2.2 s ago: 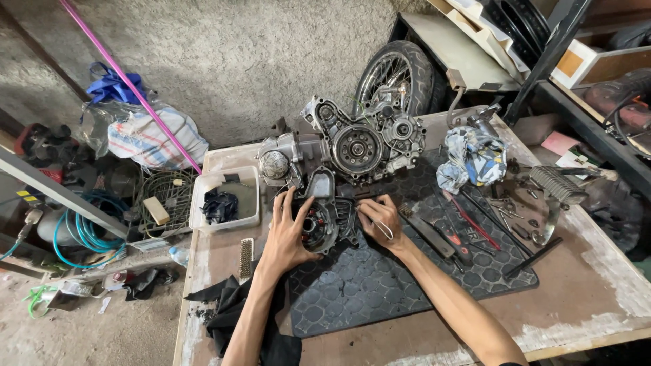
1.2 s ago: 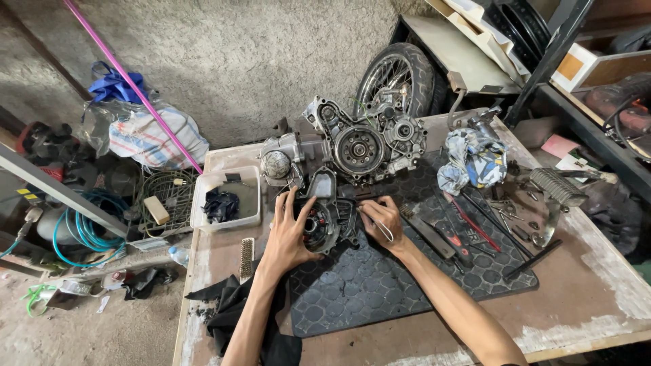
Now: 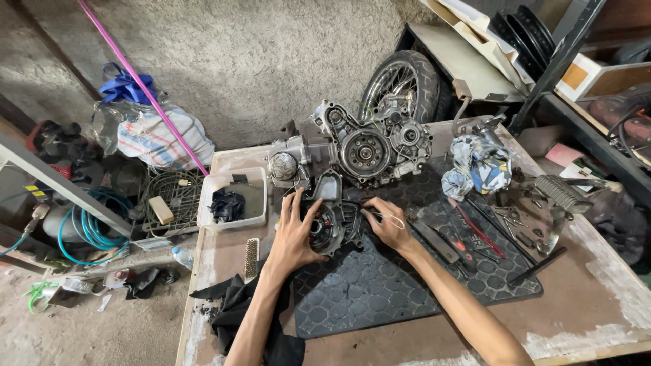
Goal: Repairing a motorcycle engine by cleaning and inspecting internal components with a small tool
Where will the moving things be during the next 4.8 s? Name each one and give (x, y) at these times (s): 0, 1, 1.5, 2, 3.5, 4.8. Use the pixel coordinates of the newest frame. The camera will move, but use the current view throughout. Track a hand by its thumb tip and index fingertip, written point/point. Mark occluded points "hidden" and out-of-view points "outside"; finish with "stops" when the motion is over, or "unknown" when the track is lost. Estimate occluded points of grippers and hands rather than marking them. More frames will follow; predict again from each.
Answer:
small scraper tool with white loop: (382, 216) (373, 197) (375, 199) (372, 196) (380, 203) (383, 209)

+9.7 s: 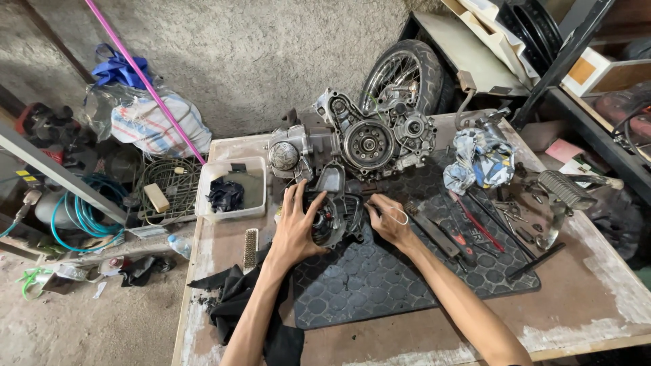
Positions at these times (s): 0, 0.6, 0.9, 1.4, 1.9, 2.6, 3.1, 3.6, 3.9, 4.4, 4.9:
dark metal engine stator cover: (330, 212) (329, 213) (329, 213) (330, 212) (328, 212) (327, 212) (330, 212) (346, 215) (352, 214) (351, 211) (355, 210)
small scraper tool with white loop: (387, 211) (390, 207) (388, 207) (387, 207) (387, 194) (383, 183) (385, 181) (395, 170) (402, 175) (405, 171) (405, 181)
left hand: (325, 255)/(325, 192) (324, 256)/(324, 193) (323, 256)/(324, 193) (324, 256)/(324, 193) (324, 254)/(322, 191) (323, 251)/(325, 194) (326, 252)/(330, 192) (346, 254)/(352, 213) (351, 251)/(355, 207) (347, 249)/(354, 204) (353, 241)/(340, 195)
right hand: (366, 206)/(367, 205) (367, 207)/(368, 206) (367, 207)/(367, 206) (367, 206)/(366, 205) (366, 205)/(367, 202) (366, 196)/(367, 189) (365, 197)/(372, 192) (380, 201)/(383, 199) (390, 201)/(390, 198) (391, 192)/(392, 188) (390, 191)/(393, 190)

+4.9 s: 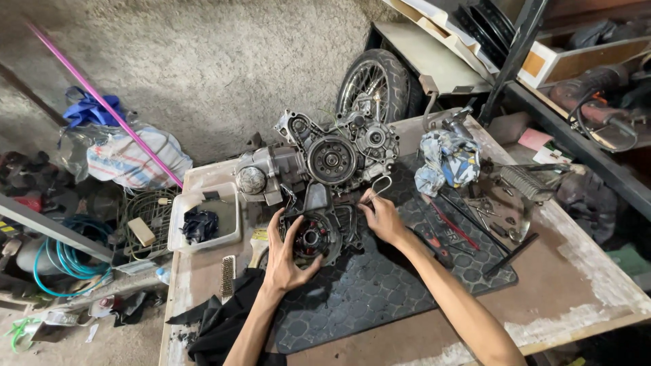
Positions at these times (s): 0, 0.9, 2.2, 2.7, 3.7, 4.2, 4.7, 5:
left hand: (322, 260)/(303, 216) (317, 257)/(303, 219) (319, 261)/(286, 215) (322, 264)/(288, 216) (325, 273)/(289, 216) stops

